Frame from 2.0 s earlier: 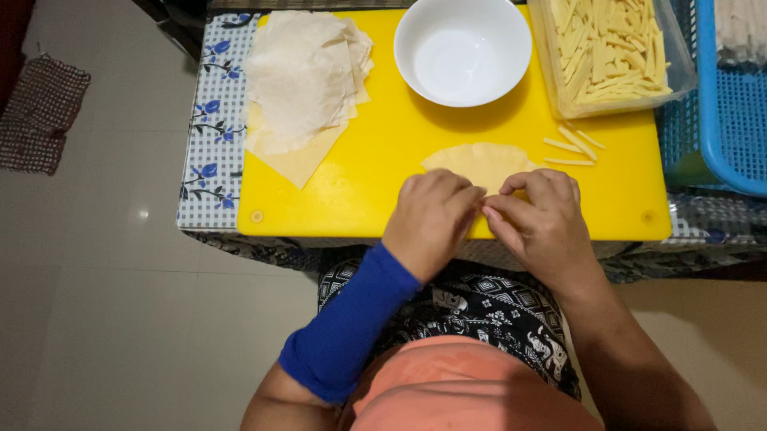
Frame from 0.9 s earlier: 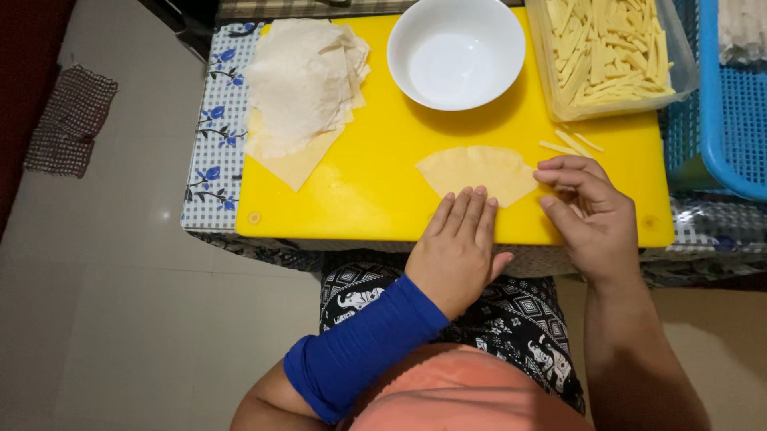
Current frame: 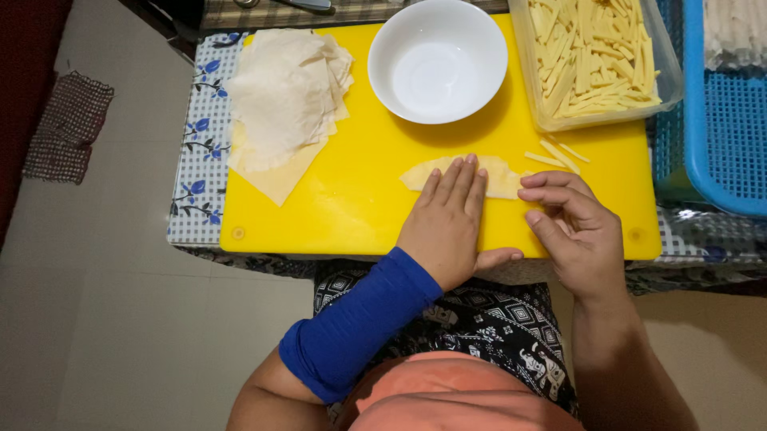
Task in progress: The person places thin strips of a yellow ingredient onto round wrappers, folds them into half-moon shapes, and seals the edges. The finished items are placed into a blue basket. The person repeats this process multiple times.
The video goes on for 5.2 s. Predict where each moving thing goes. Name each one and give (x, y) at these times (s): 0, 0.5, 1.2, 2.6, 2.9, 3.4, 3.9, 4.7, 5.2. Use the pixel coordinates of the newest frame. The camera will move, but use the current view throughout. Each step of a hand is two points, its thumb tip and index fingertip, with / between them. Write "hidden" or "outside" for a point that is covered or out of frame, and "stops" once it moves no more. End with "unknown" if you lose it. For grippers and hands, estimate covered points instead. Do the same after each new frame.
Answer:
thin fan-shaped pastry wrapper: (465, 178) (466, 171) (445, 187) (442, 194) (447, 202) (449, 197) (455, 201) (475, 195) (490, 179)
left hand: (519, 259)/(476, 168) (516, 244)/(479, 152) (449, 245)/(450, 211) (456, 249)/(452, 207) (451, 240)/(450, 207) (451, 238)/(451, 211) (456, 244)/(456, 206) (511, 276)/(492, 175) (541, 257)/(520, 145)
right hand: (530, 216)/(525, 195) (497, 196)/(499, 182) (459, 235)/(465, 219) (446, 255)/(438, 178) (487, 323)/(477, 227) (448, 255)/(455, 168) (493, 233)/(499, 154) (563, 220)/(537, 167) (574, 206)/(548, 165)

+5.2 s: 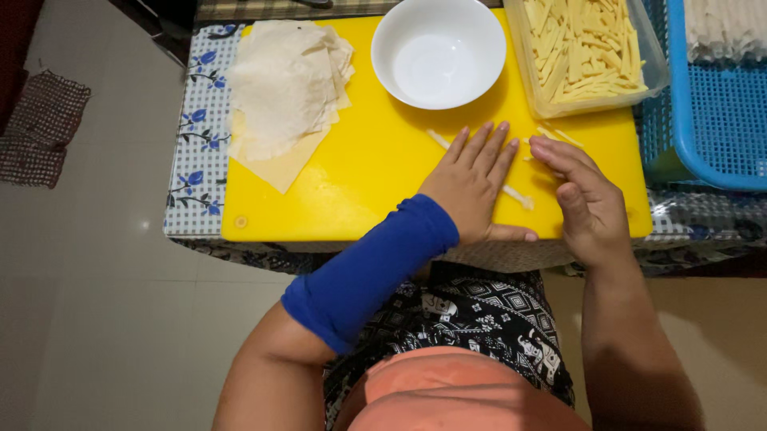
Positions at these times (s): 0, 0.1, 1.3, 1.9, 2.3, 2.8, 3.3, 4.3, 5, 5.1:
thin fan-shaped pastry wrapper: (481, 169) (480, 169) hidden outside hidden hidden hidden hidden hidden hidden
thin fan-shaped pastry wrapper: hidden hidden hidden hidden hidden hidden hidden (278, 58) (435, 164) (437, 165)
left hand: (531, 243)/(509, 136) (531, 241)/(514, 132) (413, 184)/(401, 139) (421, 193)/(403, 135) (424, 192)/(406, 136) (419, 178)/(413, 142) (297, 67)/(307, 46) (239, 27)/(232, 28) (419, 159)/(423, 130) (415, 159)/(418, 131)
right hand: (564, 189)/(537, 153) (554, 183)/(537, 151) outside outside outside (634, 95)/(642, 70) (559, 172)/(560, 158) (554, 170)/(554, 158) (434, 210)/(456, 143) (456, 187)/(459, 145)

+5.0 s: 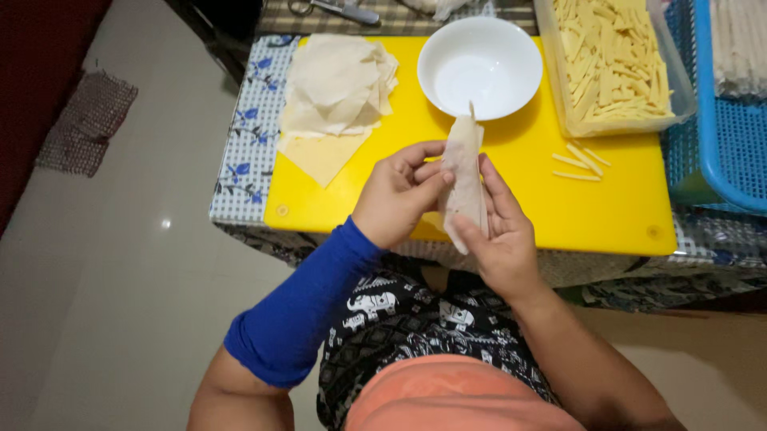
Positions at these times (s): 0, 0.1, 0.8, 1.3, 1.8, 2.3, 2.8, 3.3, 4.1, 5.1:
thin fan-shaped pastry wrapper: (464, 180) (464, 182) (477, 192) (491, 194) (491, 194) (491, 194) (479, 189) stops
thin yellow cheese strip: (576, 177) (576, 177) (576, 177) (573, 180) (565, 179) (487, 222) (485, 221) hidden hidden hidden
left hand: (449, 174)/(453, 149) (444, 175)/(448, 149) (421, 208)/(431, 181) (442, 218)/(446, 187) (432, 204)/(438, 182) (441, 215)/(451, 200) (474, 238)/(476, 224) (480, 237)/(476, 227) (476, 236)/(475, 228) (478, 226)/(474, 221)
right hand: (459, 223)/(484, 163) (479, 205)/(485, 166) (494, 224)/(505, 177) (593, 178)/(606, 164) (571, 181)/(578, 166) (509, 228)/(507, 207) (493, 244)/(496, 222) (492, 236)/(495, 223) (494, 228)/(499, 220) (490, 230)/(491, 215)

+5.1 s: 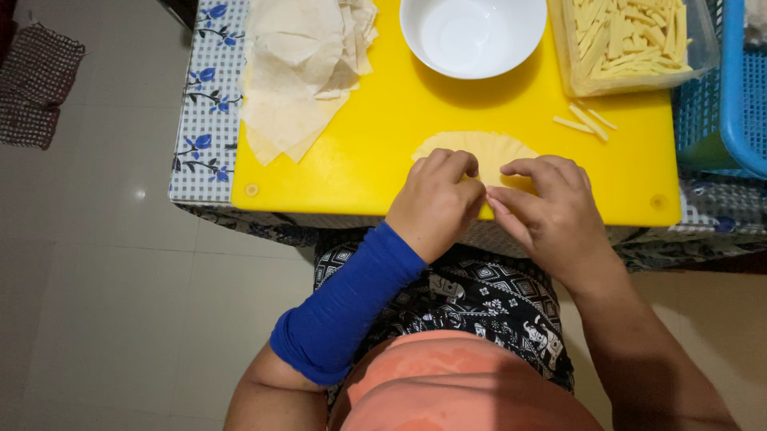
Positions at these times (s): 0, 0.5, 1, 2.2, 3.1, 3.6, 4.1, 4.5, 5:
thin fan-shaped pastry wrapper: (479, 157) (477, 156) (470, 164) (475, 163) (464, 158) (465, 176) (468, 177) (463, 169) (460, 172)
left hand: (481, 204)/(476, 199) (479, 203)/(476, 193) (478, 241)/(491, 205) (534, 235)/(506, 151) (465, 215)/(472, 178) (465, 221)/(468, 181) (472, 219)/(471, 184) (471, 219)/(469, 182) (457, 206)/(464, 183)
right hand: (494, 207)/(495, 192) (496, 203)/(497, 187) (490, 219)/(491, 194) (548, 207)/(551, 177) (484, 197)/(488, 186) (502, 133)/(511, 106) (423, 66)/(450, 51) (478, 216)/(476, 152) (495, 290)/(492, 197)

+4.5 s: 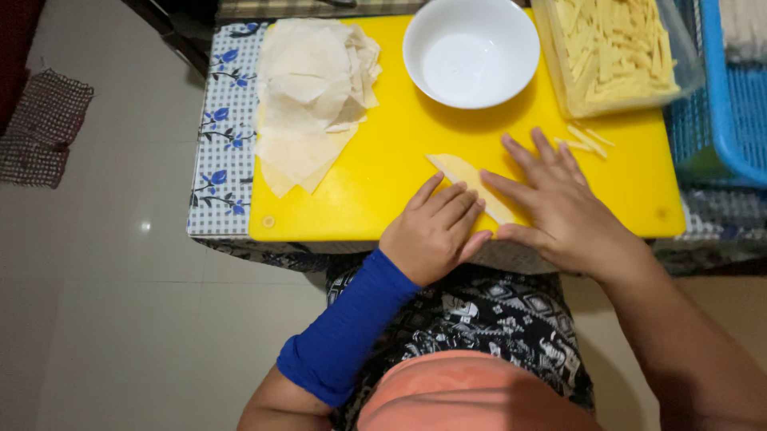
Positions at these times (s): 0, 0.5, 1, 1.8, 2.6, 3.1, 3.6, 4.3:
thin fan-shaped pastry wrapper: (475, 189) (472, 192) (471, 186) (504, 172) (494, 164) (672, 98) (754, 35) outside
left hand: (484, 236)/(481, 200) (470, 224)/(476, 202) (474, 230)/(481, 203) (547, 238)/(536, 138) (418, 184)/(394, 137) (420, 185)/(392, 137) (423, 192)/(399, 139) (411, 196)/(393, 147)
right hand: (493, 233)/(486, 172) (514, 305)/(504, 214) (472, 228)/(463, 155) (626, 225)/(573, 158) (506, 181)/(513, 147) (651, 112)/(657, 70) unknown

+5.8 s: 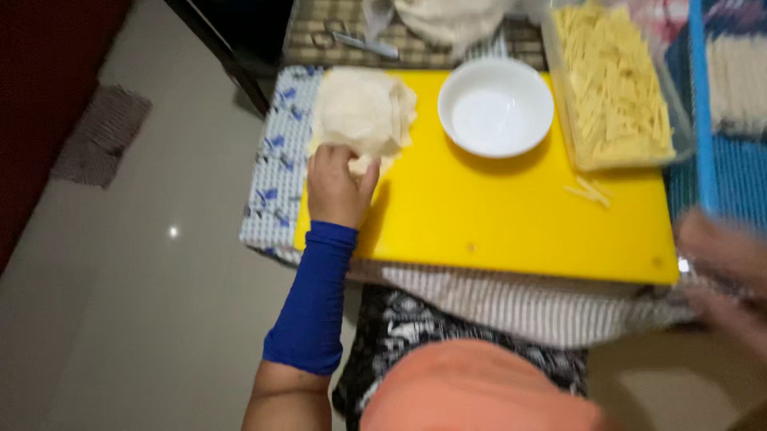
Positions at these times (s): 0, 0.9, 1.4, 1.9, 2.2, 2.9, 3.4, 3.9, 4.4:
thin fan-shaped pastry wrapper: hidden hidden hidden (351, 171) (357, 178) (347, 182) (457, 246) (491, 204) (489, 205)
thin yellow cheese strip: (579, 192) (579, 192) (579, 192) (579, 192) (579, 192) (579, 192) (579, 192) (579, 192) (564, 197)
left hand: (380, 167)/(358, 160) (355, 175)/(347, 170) (363, 188)/(354, 179) (354, 187)/(354, 184) (356, 194)/(357, 190) (339, 168)/(337, 167) (435, 209)/(443, 210) (471, 236)/(481, 227) (485, 248)/(484, 233)
right hand: (685, 318)/(677, 260) (592, 310)/(581, 280) (562, 309)/(550, 277) (567, 299)/(558, 272) (600, 312)/(578, 291) (563, 320)/(545, 297) (505, 267)/(507, 216) (584, 208)/(599, 186) (585, 209)/(595, 193)

